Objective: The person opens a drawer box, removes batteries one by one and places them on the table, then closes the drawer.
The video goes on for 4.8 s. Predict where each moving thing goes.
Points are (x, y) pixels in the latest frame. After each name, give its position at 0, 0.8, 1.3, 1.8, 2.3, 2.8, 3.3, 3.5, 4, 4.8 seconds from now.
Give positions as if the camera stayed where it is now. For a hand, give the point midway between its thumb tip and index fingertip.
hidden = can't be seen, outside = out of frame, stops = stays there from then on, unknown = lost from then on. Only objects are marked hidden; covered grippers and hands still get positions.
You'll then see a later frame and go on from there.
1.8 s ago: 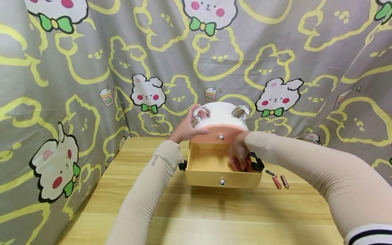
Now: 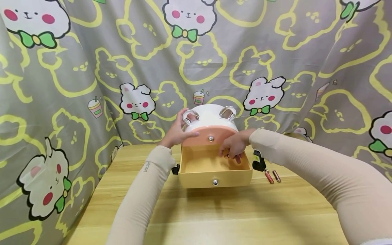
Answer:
bunch of dark and copper batteries: (232, 155) (227, 150) (230, 151) (233, 151) (241, 150) (250, 149) (256, 153) (259, 154) (265, 159) (272, 164)
right hand: (227, 159) (226, 154) (228, 154) (231, 154) (237, 153) (246, 151) (252, 155) (255, 155) (260, 159) (268, 165)

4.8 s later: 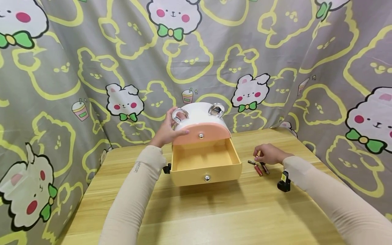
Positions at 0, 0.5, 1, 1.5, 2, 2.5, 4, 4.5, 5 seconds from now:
bunch of dark and copper batteries: (260, 157) (261, 162) (262, 165) (262, 166) (263, 167) stops
right hand: (256, 159) (257, 163) (257, 166) (257, 167) (257, 165) (246, 151) (205, 181) (208, 179) (207, 172)

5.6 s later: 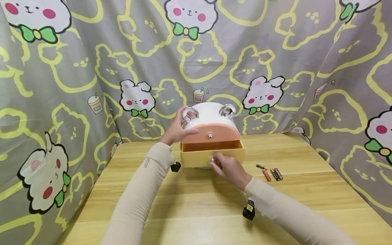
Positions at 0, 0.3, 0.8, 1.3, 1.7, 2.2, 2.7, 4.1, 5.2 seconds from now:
gray-green drawer: hidden (205, 164) (205, 164) (205, 164) (208, 163) (208, 162) (210, 163) (217, 170) (218, 174)
right hand: (212, 162) (211, 158) (211, 154) (215, 165) (211, 168) (210, 166) (211, 168) (215, 187) (219, 197)

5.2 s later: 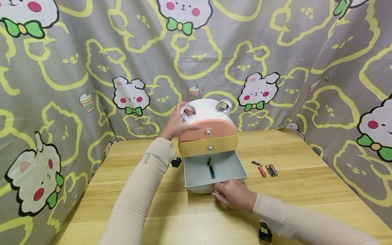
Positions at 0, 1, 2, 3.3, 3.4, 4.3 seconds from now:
right hand: (215, 195) (210, 169) (212, 177) stops

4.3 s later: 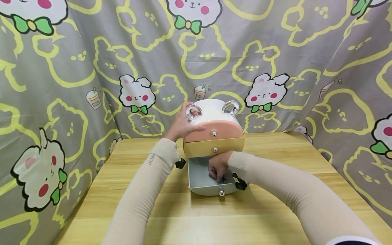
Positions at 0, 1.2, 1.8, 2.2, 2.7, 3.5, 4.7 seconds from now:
bunch of blue and black batteries: (220, 178) (216, 167) (217, 164) (220, 163) (224, 162) (235, 160) (248, 158)
right hand: (219, 181) (217, 171) (217, 170) (219, 168) (224, 167) (234, 165) (248, 163)

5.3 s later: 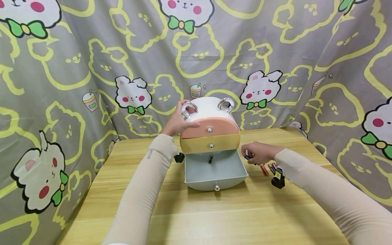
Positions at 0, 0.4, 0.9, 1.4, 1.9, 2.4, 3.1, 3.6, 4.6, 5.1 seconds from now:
bunch of blue and black batteries: (248, 156) (250, 157) (251, 160) (251, 163) (252, 168) (253, 171) stops
right hand: (248, 161) (249, 162) (250, 164) (251, 166) (251, 169) stops

